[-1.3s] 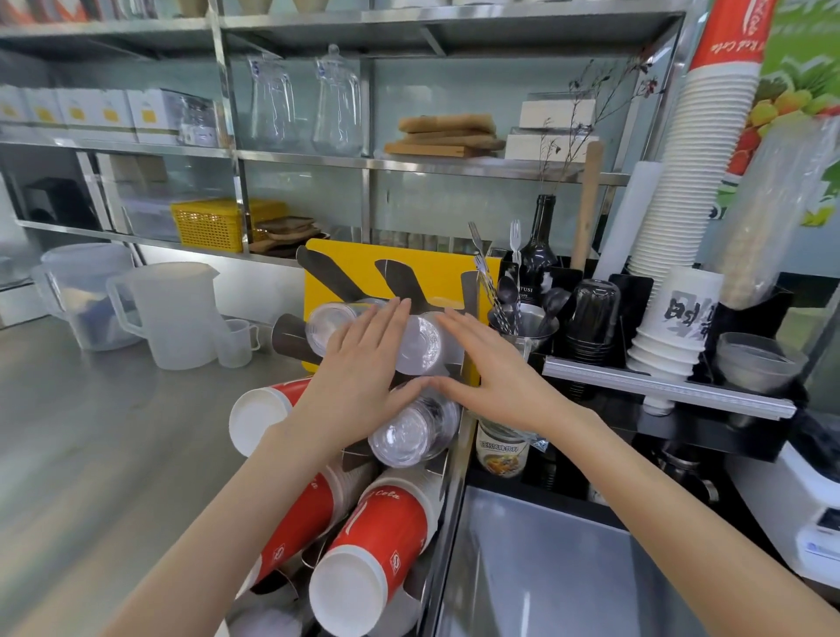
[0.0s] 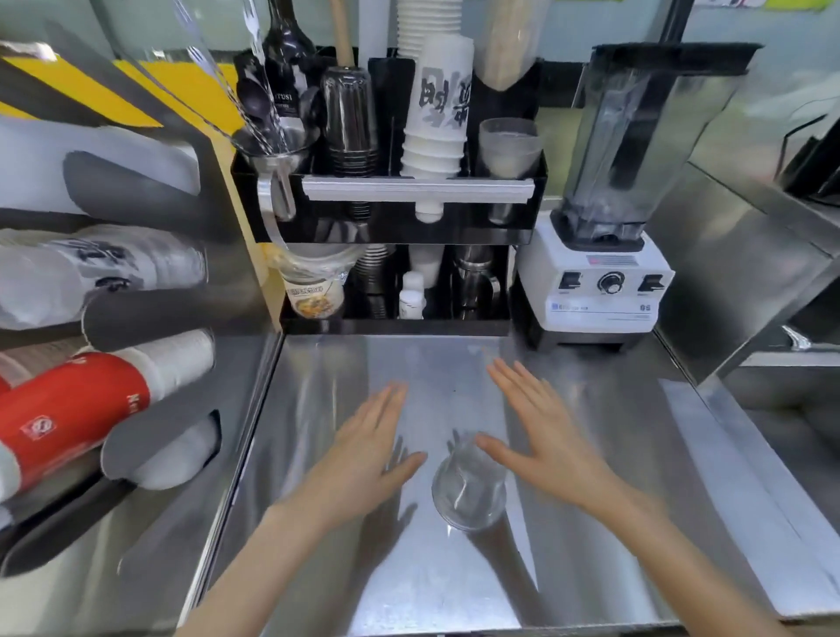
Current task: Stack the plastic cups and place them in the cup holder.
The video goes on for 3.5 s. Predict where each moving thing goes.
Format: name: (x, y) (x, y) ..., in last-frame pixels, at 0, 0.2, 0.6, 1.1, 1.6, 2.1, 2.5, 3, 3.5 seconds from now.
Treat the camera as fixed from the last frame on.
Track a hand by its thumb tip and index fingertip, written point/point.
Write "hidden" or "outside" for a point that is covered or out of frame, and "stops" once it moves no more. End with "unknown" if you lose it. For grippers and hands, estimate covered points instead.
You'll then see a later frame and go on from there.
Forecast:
clear plastic cup: (470, 486) (470, 486) (477, 479) (465, 465) (385, 397) (110, 330) outside outside outside
left hand: (426, 448)/(406, 377) (453, 489)/(430, 425) (476, 517)/(445, 452) (462, 500)/(446, 452) (387, 435)/(364, 376) (175, 388)/(123, 304) outside outside (17, 325)/outside
right hand: (474, 439)/(487, 363) (482, 480)/(502, 400) (470, 504)/(485, 435) (456, 489)/(471, 432) (376, 433)/(388, 364) (125, 394)/(128, 271) outside outside (51, 321)/(45, 222)

